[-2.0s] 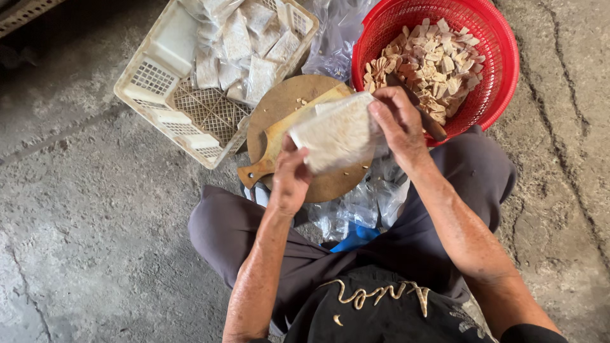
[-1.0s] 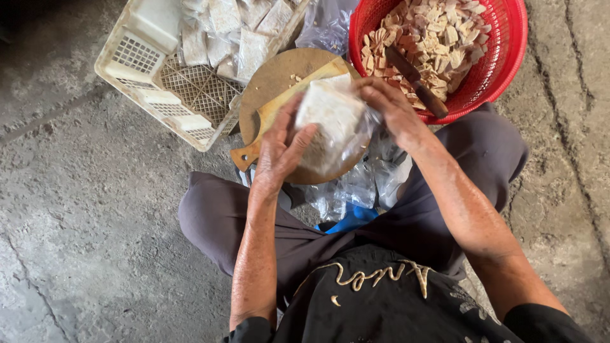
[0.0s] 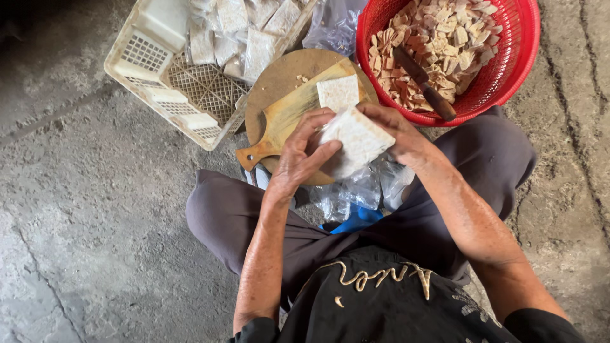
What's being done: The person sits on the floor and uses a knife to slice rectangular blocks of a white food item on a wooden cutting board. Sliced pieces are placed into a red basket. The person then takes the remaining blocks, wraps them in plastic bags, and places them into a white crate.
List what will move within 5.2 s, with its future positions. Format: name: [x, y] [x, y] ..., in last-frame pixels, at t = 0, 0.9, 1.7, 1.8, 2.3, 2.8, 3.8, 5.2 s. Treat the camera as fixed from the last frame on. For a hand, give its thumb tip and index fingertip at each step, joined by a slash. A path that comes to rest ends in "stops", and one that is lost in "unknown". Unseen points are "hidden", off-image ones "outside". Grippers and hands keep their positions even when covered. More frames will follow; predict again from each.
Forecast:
white tempeh block: [356, 141] [326, 131] [264, 110] [267, 98] [306, 103] [313, 111] [305, 103] [231, 91]
white tempeh block: [338, 92] [338, 92] [338, 92] [338, 92] [338, 92] [338, 92] [315, 116] [236, 99]
clear plastic wrapper: [351, 160] [341, 142] [365, 182] [361, 187] hidden hidden hidden hidden
left hand: [339, 144]/[337, 121] [330, 130]/[328, 110] [253, 112]/[244, 90] [272, 110]/[258, 90] [323, 120]/[317, 98] [288, 108]/[281, 98] [319, 113]/[292, 99] [232, 109]/[223, 83]
right hand: [367, 124]/[349, 116] [340, 118]/[339, 109] [370, 171]/[361, 163] [375, 157]/[365, 148] [371, 138]/[365, 127] [353, 99]/[368, 66] [339, 112]/[341, 76] [345, 41]/[333, 34]

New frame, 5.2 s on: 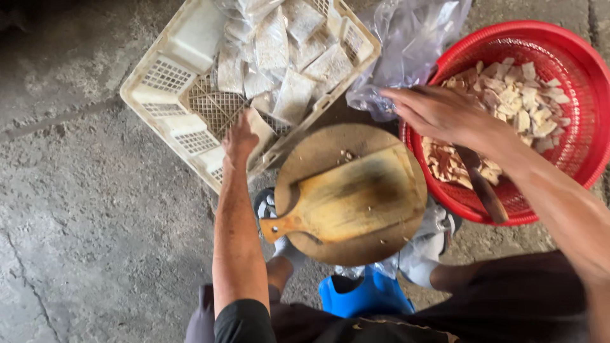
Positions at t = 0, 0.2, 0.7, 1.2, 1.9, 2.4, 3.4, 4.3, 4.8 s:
white tempeh block: [255, 130] [240, 140] [242, 127] stops
plastic-wrapped tempeh block: [294, 96] [294, 96] [295, 112] [318, 205] [314, 184] stops
plastic-wrapped tempeh block: [329, 67] [329, 67] [312, 81] [370, 163] [366, 153] stops
white tempeh block: hidden hidden hidden hidden hidden hidden [289, 37] [315, 49] [341, 175]
plastic-wrapped tempeh block: hidden hidden hidden hidden hidden hidden [246, 6] [274, 89] [440, 269]
plastic-wrapped tempeh block: hidden hidden hidden hidden hidden hidden [244, 19] [249, 72] [337, 203]
left hand: [250, 140]/[243, 109] [270, 124]/[261, 102] [296, 118]/[292, 108] [330, 201]/[318, 180] [265, 48]/[246, 54] [263, 53]/[259, 58] [269, 48]/[265, 48] [290, 82]/[284, 70] [304, 187]/[296, 166]
right hand: [399, 110]/[384, 95] [348, 73]/[336, 59] [330, 85]/[327, 79] [393, 163]/[397, 161] [305, 35]/[267, 11] [297, 33]/[264, 11] [289, 68]/[293, 30] [325, 109]/[327, 45] [361, 225]/[356, 186]

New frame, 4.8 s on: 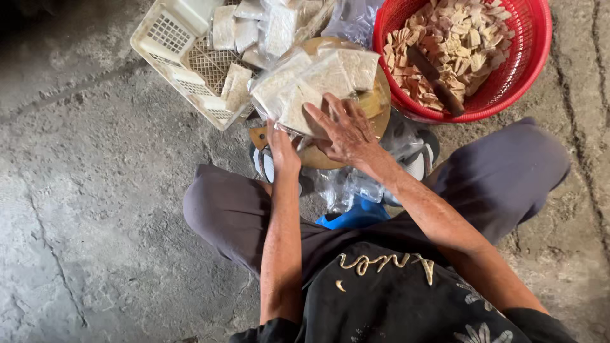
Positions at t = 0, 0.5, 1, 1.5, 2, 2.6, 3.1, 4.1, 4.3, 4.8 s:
white tempeh block: [303, 107] [371, 62] [349, 66] [364, 72] [359, 79] [340, 78] [324, 92] [336, 108] [337, 108] [355, 127]
clear plastic wrapper: [305, 109] [371, 62] [352, 67] [370, 75] [362, 82] [358, 80] [340, 89] [353, 109] [356, 109] [363, 118]
left hand: [273, 119]/[270, 111] [279, 122]/[269, 118] [280, 130]/[281, 124] [285, 139]/[282, 135] [329, 94]/[314, 62] [328, 91]/[328, 82] [308, 97]/[307, 83] [318, 111]/[327, 103] [318, 112]/[326, 101] [342, 121]/[348, 112]
right hand: [321, 147]/[310, 105] [371, 94]/[389, 53] [355, 105]/[354, 78] [332, 87]/[334, 62] [370, 92]/[366, 63] [384, 87]/[381, 63] [366, 79]/[362, 73] [383, 105]/[373, 100] [391, 108]/[384, 97] [379, 116]/[371, 103]

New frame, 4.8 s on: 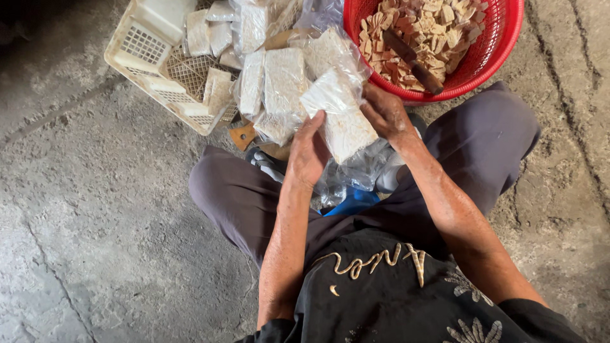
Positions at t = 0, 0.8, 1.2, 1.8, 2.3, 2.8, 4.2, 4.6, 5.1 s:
white tempeh block: [338, 116] [326, 120] [319, 105] [301, 104] [298, 108] [335, 121] [296, 164] [185, 97] [209, 101]
clear plastic wrapper: [345, 107] [332, 110] [323, 102] [312, 102] [313, 107] [343, 121] [368, 159] [367, 166] [356, 169]
left hand: [321, 113]/[328, 102] [313, 114]/[318, 109] [333, 127]/[305, 99] [302, 114]/[285, 95] [299, 115]/[283, 103] [324, 145]/[315, 121] [272, 179]/[267, 164] [175, 106]/[166, 95] [266, 82]/[261, 72]
right hand: [362, 102]/[352, 90] [337, 105]/[335, 108] [326, 90]/[325, 94] [319, 108]/[320, 107] [328, 102]/[327, 87] [354, 99]/[353, 101] [401, 139]/[399, 135] [385, 160]/[369, 151] [364, 156]/[362, 148]

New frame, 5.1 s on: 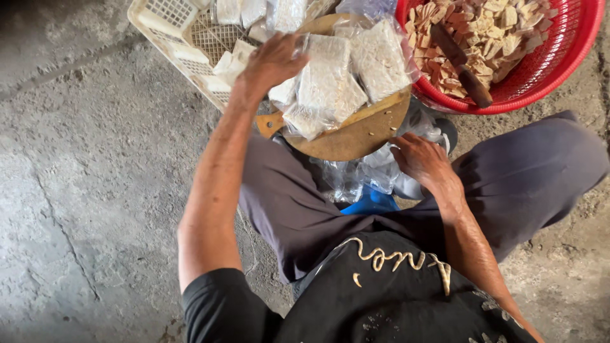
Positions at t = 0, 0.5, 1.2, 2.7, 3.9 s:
plastic-wrapped tempeh block: [324, 71] [324, 71] [440, 104] [376, 46] [434, 66]
left hand: [302, 58]/[296, 47] [318, 64]/[315, 41] [399, 154]/[421, 147] [354, 61]/[351, 45] [408, 99]/[403, 84]
right hand: [394, 150]/[392, 142] [395, 149]/[396, 147] [474, 149]/[476, 85] [424, 78]/[421, 77] [491, 61]/[473, 53]

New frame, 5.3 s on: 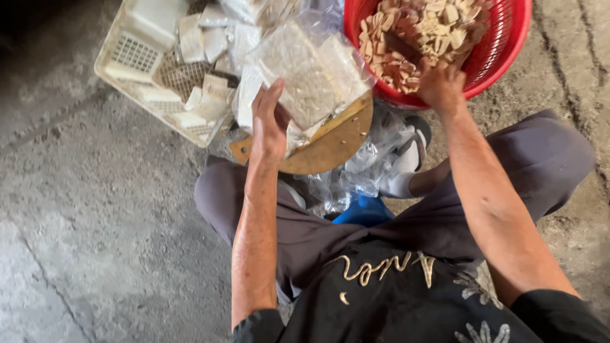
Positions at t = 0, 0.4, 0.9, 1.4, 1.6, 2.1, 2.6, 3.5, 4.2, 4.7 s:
plastic-wrapped tempeh block: [300, 74] [277, 80] [243, 65] [246, 58] [266, 79] [287, 84] [299, 83] [344, 126] [367, 135] [355, 129]
large knife: [412, 53] [412, 56] [331, 122] [319, 110] [310, 82] [303, 61] [418, 67] hidden hidden [417, 47]
left hand: [274, 87]/[280, 88] [255, 91]/[256, 75] [230, 91]/[228, 76] [236, 87]/[247, 76] [256, 85]/[258, 71] [276, 83]/[269, 69] [269, 81]/[268, 73] [337, 104]/[336, 85] [365, 139]/[357, 96] [353, 135]/[346, 106]
right hand: [419, 72]/[424, 57] [450, 115]/[449, 82] [389, 168]/[383, 140] [370, 159]/[367, 133] [357, 139]/[356, 112] [357, 114]/[352, 86] [448, 125]/[446, 118] [373, 113]/[371, 104] [396, 39]/[392, 42] [382, 83]/[368, 83]

